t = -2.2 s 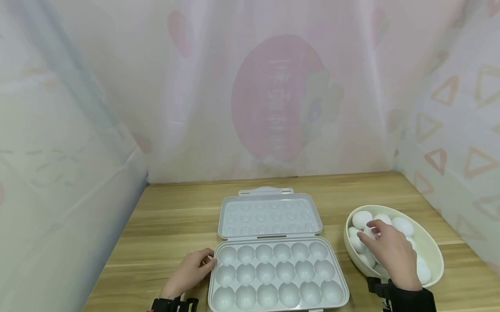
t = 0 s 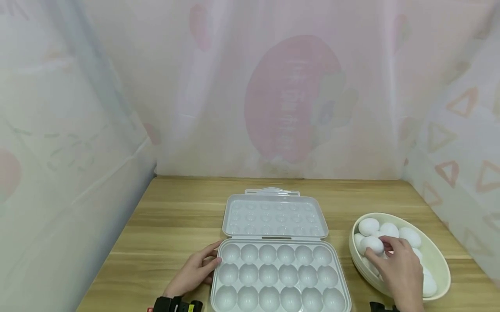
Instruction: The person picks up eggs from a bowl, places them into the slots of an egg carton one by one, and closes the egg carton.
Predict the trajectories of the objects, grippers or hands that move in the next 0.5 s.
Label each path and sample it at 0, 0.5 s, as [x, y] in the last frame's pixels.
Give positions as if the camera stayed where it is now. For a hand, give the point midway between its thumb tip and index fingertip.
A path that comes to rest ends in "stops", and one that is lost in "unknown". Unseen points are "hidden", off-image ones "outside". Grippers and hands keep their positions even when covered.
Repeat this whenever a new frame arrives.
white egg: [373, 246] [360, 237]
right hand: [365, 245] [354, 236]

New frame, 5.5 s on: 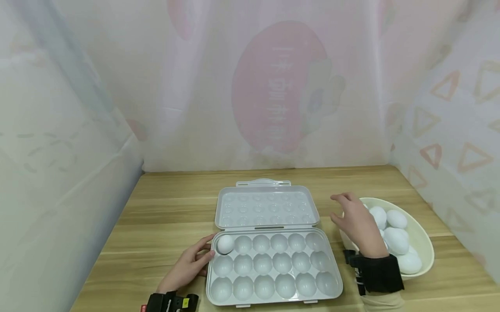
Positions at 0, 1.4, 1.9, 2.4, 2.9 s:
white egg: hidden [366, 225] [364, 223] [357, 214] [325, 209]
right hand: [325, 205] [359, 222] [358, 218] [349, 212] [318, 207]

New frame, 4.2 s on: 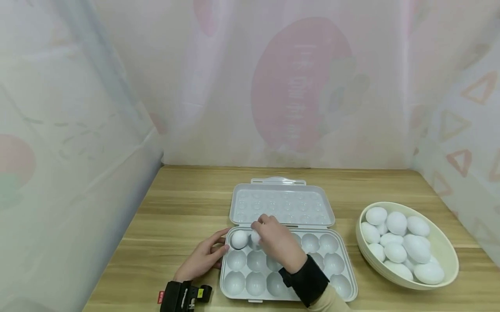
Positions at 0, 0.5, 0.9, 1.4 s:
right hand: [250, 234] [247, 238] [251, 237] [267, 232]

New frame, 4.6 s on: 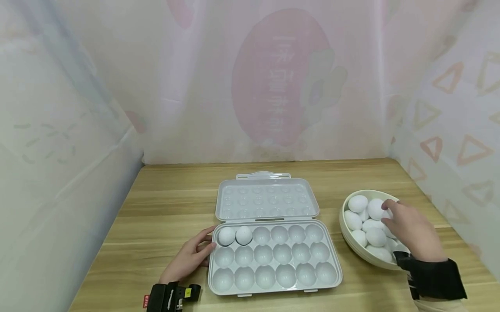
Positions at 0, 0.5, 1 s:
white egg: [396, 231] [374, 211] [353, 204]
right hand: [374, 215] [360, 208] [341, 201]

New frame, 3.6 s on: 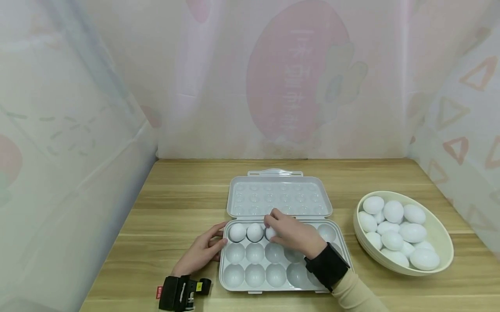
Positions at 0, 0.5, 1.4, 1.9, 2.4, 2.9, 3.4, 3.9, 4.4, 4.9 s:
right hand: [262, 234] [264, 231] [303, 222] [329, 219] [351, 223] [371, 228] [381, 237] [381, 238] [380, 239] [379, 234]

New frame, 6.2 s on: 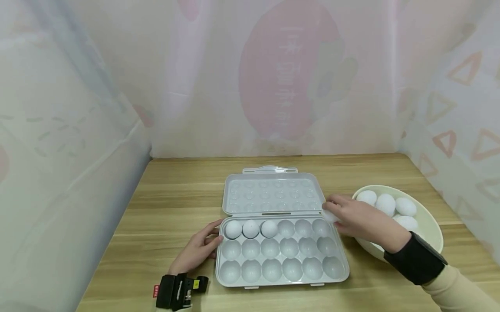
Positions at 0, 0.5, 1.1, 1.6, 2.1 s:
white egg: [331, 214] [311, 219] [287, 228] stops
right hand: [323, 215] [305, 221] [283, 229] stops

